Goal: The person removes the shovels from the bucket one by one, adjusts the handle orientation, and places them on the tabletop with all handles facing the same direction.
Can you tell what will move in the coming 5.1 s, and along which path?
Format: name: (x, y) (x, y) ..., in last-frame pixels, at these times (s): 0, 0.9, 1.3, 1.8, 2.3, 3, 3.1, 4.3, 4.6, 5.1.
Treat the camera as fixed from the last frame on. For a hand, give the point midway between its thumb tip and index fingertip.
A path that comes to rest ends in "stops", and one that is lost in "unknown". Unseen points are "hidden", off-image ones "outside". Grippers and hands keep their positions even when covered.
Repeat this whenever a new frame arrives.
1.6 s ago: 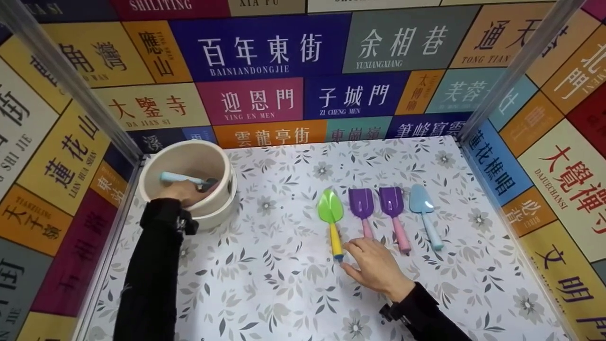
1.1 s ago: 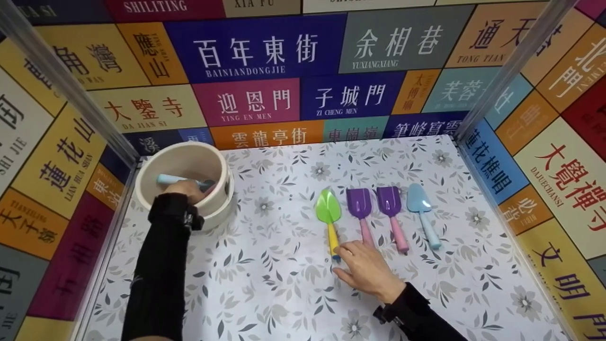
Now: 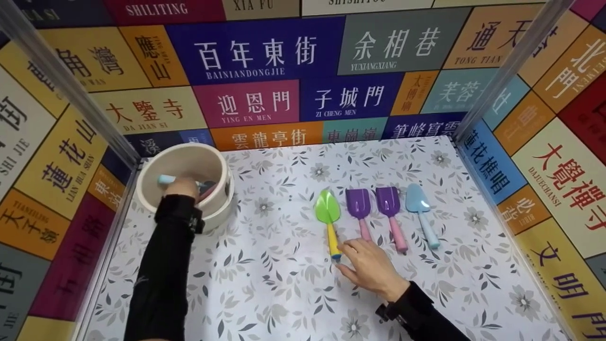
light blue toy shovel: hidden hidden (181, 199) (176, 202) (185, 202) (277, 211) (281, 213) (326, 214) (331, 217) (337, 224)
left hand: (198, 184) (185, 195) (177, 189) (168, 199) (177, 210) (270, 228) (276, 229) (321, 236) (306, 224) (296, 214)
right hand: (344, 251) (392, 246) (407, 247) (417, 247) (417, 242) (366, 217) (362, 216) (342, 204) (349, 199) (349, 204)

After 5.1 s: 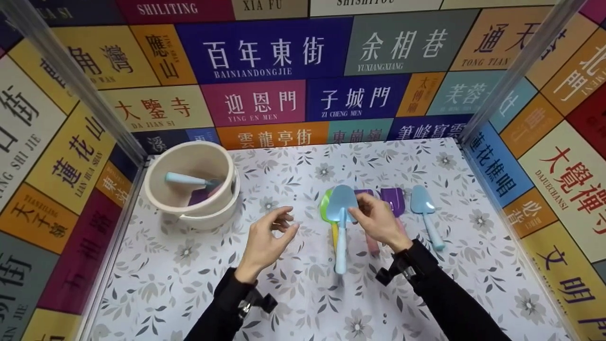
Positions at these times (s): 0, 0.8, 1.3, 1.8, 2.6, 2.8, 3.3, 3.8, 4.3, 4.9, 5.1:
light blue toy shovel: (342, 224) (329, 244) (326, 249) (322, 246) (320, 241) (319, 241) (320, 241) (329, 233) (352, 220) (352, 209) (337, 203)
left hand: (301, 212) (324, 218) (321, 218) (311, 217) (302, 215) (302, 215) (302, 215) (297, 222) (280, 247) (259, 252) (257, 254)
right hand: (354, 204) (335, 224) (330, 228) (338, 220) (329, 242) (329, 242) (329, 242) (340, 237) (362, 229) (361, 219) (345, 213)

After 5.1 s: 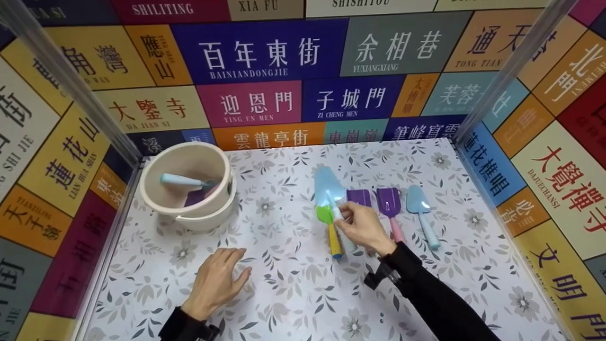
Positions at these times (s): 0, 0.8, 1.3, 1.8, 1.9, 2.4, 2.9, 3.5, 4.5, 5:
light blue toy shovel: (333, 203) (295, 224) stops
left hand: (254, 254) (249, 256) (248, 257) (249, 258) (249, 258) (249, 256) (250, 252) (246, 244) (213, 174) unknown
right hand: (342, 212) (301, 229) (303, 234) (303, 235) (304, 234) (328, 222) (383, 232) (410, 243) (415, 243) (417, 244)

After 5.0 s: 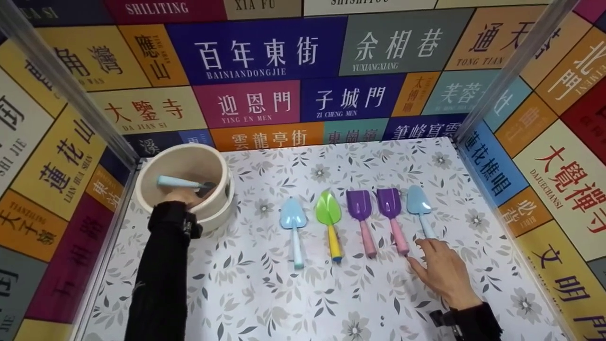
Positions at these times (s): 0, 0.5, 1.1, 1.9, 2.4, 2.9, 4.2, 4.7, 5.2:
light blue toy shovel: (189, 184) (189, 184) (189, 184) (191, 181) (189, 195) hidden (182, 193) (186, 221) (210, 249)

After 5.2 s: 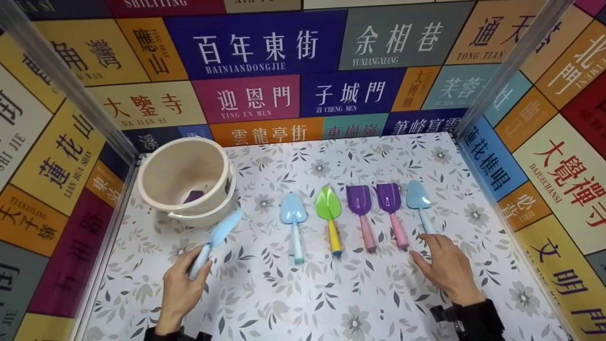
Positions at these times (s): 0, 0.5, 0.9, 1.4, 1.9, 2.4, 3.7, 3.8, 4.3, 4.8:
light blue toy shovel: (210, 243) (233, 230) (271, 219) (304, 223) (313, 227) (316, 226) (312, 236) (311, 236) (282, 225) (264, 227)
left hand: (214, 247) (241, 235) (277, 230) (310, 234) (318, 235) (314, 230) (311, 239) (309, 239) (285, 235) (271, 237)
right hand: (422, 240) (406, 216) (368, 198) (338, 194) (335, 201) (342, 198) (335, 209) (336, 209) (366, 222) (398, 234)

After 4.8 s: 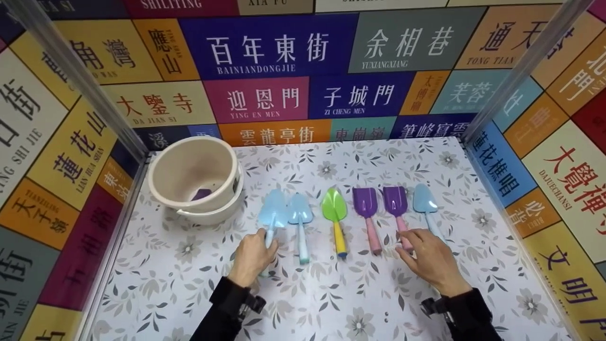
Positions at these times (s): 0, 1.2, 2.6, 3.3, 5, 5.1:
left hand: (277, 237) (274, 236) (244, 196) (214, 155) unknown
right hand: (404, 237) (409, 244) (410, 245) stops

